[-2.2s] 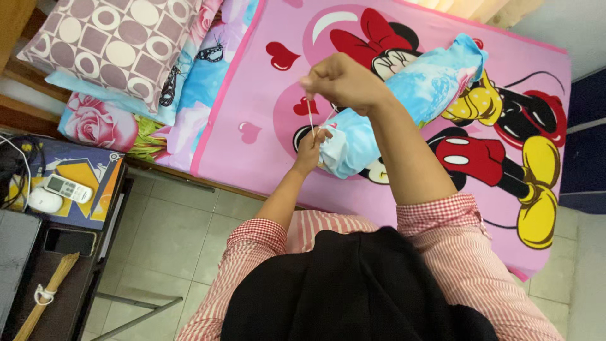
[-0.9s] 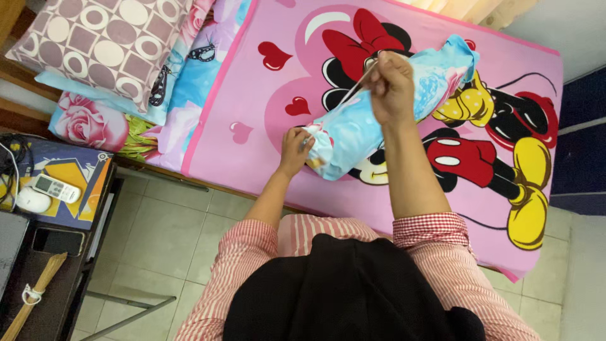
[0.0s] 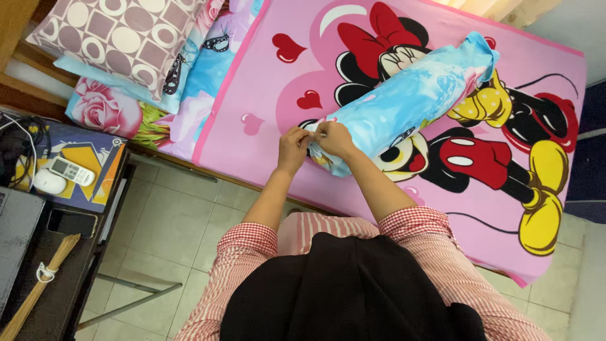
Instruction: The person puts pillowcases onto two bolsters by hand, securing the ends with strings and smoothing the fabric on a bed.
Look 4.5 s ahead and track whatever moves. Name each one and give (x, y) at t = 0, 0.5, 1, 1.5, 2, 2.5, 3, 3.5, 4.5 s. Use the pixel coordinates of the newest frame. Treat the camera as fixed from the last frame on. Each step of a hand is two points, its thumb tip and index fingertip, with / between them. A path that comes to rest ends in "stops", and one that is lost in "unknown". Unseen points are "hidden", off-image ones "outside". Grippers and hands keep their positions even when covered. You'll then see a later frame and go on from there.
bolster in blue floral cover: (405, 100) (401, 104) (398, 104) stops
left hand: (311, 137)/(309, 135) (310, 142)/(306, 143) (295, 147)/(295, 143) (292, 147)/(292, 146) (284, 146)/(289, 148) (294, 140)/(298, 137) (299, 140)/(298, 139) (301, 140)/(292, 136) (296, 133)/(298, 128)
right hand: (312, 136)/(318, 138) (310, 133)/(313, 139) (299, 134)/(303, 132) (302, 138)/(302, 136) (294, 144)/(293, 143) (300, 141)/(299, 137) (304, 141)/(306, 139) (304, 141)/(306, 143) (298, 140)/(300, 139)

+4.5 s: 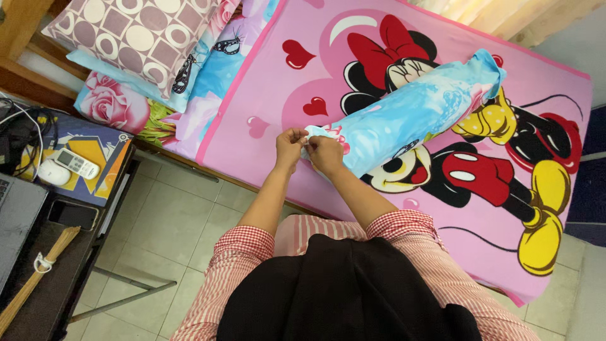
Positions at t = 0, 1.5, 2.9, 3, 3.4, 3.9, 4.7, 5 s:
bolster in blue floral cover: (405, 114) (405, 114) (401, 101) (394, 100) (412, 31) (356, 77) (355, 38) (309, 43)
left hand: (305, 139)/(307, 134) (310, 144)/(312, 138) (346, 169)/(328, 133) (347, 162)/(322, 131) (338, 131)/(317, 113) (331, 55)/(315, 37) outside outside
right hand: (306, 146)/(309, 145) (307, 148)/(306, 137) (394, 113)/(397, 112) (388, 108)/(390, 108) (369, 112)/(377, 113) (382, 121)/(388, 114) (350, 90)/(370, 59) (343, 69)/(339, 56)

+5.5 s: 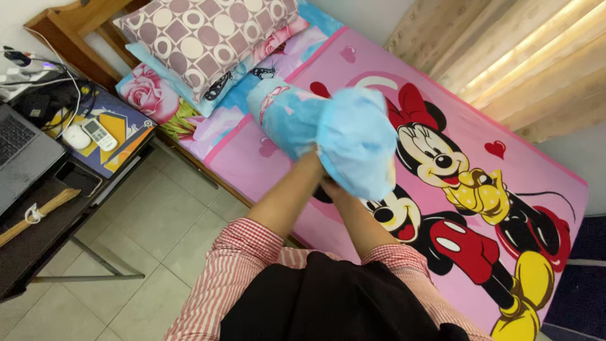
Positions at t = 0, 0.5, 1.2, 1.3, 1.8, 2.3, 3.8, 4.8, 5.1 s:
bolster in blue floral cover: (317, 128) (310, 125) (246, 161) stops
left hand: (369, 124)/(376, 109) (344, 172)/(349, 167) (282, 211)/(281, 209) (271, 222)/(270, 220) (233, 340)/(231, 339) outside outside outside outside
right hand: (318, 165)/(330, 150) (337, 174)/(346, 168) (277, 178)/(277, 168) (263, 202)/(260, 197) (226, 323)/(218, 320) outside outside unknown

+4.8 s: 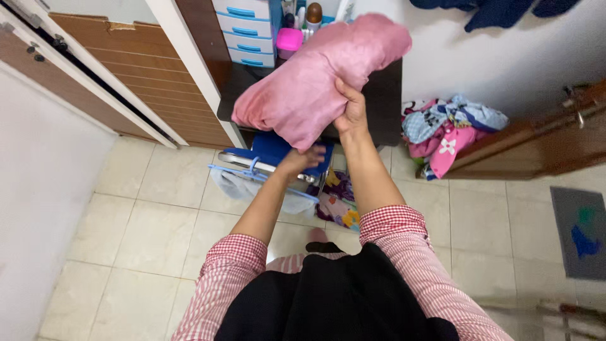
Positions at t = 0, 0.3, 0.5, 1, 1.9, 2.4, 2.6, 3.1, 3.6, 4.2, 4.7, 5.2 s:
pink pillow: (317, 81) (371, 162) (427, 228) outside outside outside outside outside outside outside outside outside
left hand: (319, 154)/(324, 142) (321, 199)/(330, 190) (341, 246)/(351, 243) outside outside outside outside outside outside outside outside outside
right hand: (338, 85)/(335, 70) (406, 180)/(409, 157) (472, 263)/(484, 235) outside outside outside outside outside outside outside outside outside

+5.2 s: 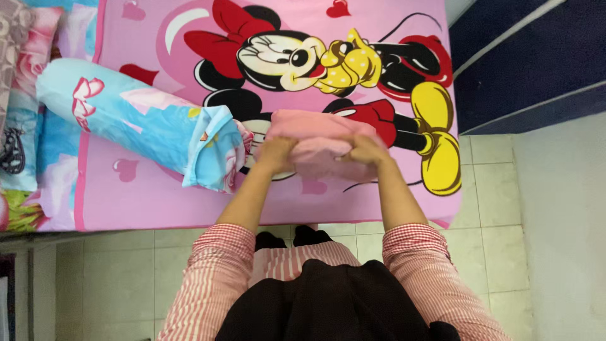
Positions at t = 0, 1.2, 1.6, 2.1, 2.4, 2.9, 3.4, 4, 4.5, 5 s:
bolster in blue floral cover: (142, 118) (142, 118) (142, 118) (142, 118) (142, 118) (142, 118) (142, 118) (163, 125) (183, 141) (163, 141)
pink pillow: (324, 145) (331, 161) (333, 159) (336, 154) (329, 162) (323, 161) (326, 165) (318, 156) (354, 155) (338, 173)
left hand: (292, 165)/(297, 144) (288, 163)/(285, 157) (299, 157)/(289, 157) (297, 149)/(291, 133) (293, 149)/(286, 146) (284, 140)/(279, 142) (287, 140)/(282, 140) (228, 157)/(225, 154) (276, 174)/(253, 170) (272, 155)/(266, 152)
right hand: (341, 160)/(336, 142) (345, 184)/(341, 164) (346, 167)/(337, 146) (345, 146)/(339, 126) (330, 155)/(328, 135) (307, 149)/(305, 142) (309, 159)/(312, 150) (312, 146)/(320, 134) (343, 145)/(352, 134) (337, 170)/(330, 161)

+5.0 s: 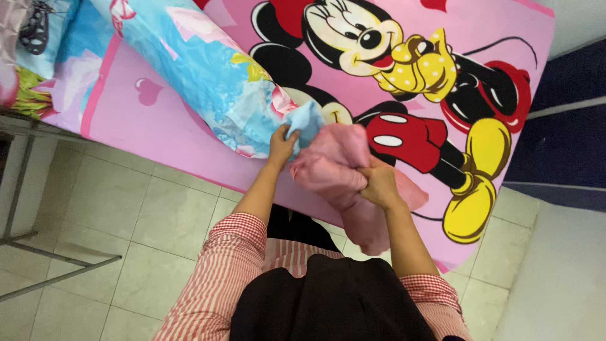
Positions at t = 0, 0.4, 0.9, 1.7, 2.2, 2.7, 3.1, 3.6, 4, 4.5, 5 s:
bolster in blue floral cover: (204, 68) (211, 64) (211, 75) (205, 57) (208, 54) (213, 58) (221, 68) (230, 79) (251, 82) (254, 71) (259, 81)
pink pillow: (355, 185) (340, 159) (332, 170) (323, 180) (321, 186) (303, 175) (314, 176) stops
left hand: (299, 133)/(295, 127) (285, 134)/(282, 129) (283, 128)/(283, 120) (303, 108)/(302, 105) (329, 121)/(331, 116) (291, 138)/(288, 124) (285, 178)/(284, 164) (284, 174)/(281, 169) (281, 167)/(276, 163) (281, 163)/(274, 160) (269, 166)/(267, 164)
right hand: (355, 183)/(353, 170) (337, 156)/(335, 146) (298, 175)/(297, 155) (286, 169)/(288, 148) (287, 151)/(293, 135) (308, 130)/(314, 122) (310, 136)/(316, 126) (309, 142)/(318, 126) (309, 136)/(316, 127) (311, 124)/(311, 118) (307, 123)/(314, 127)

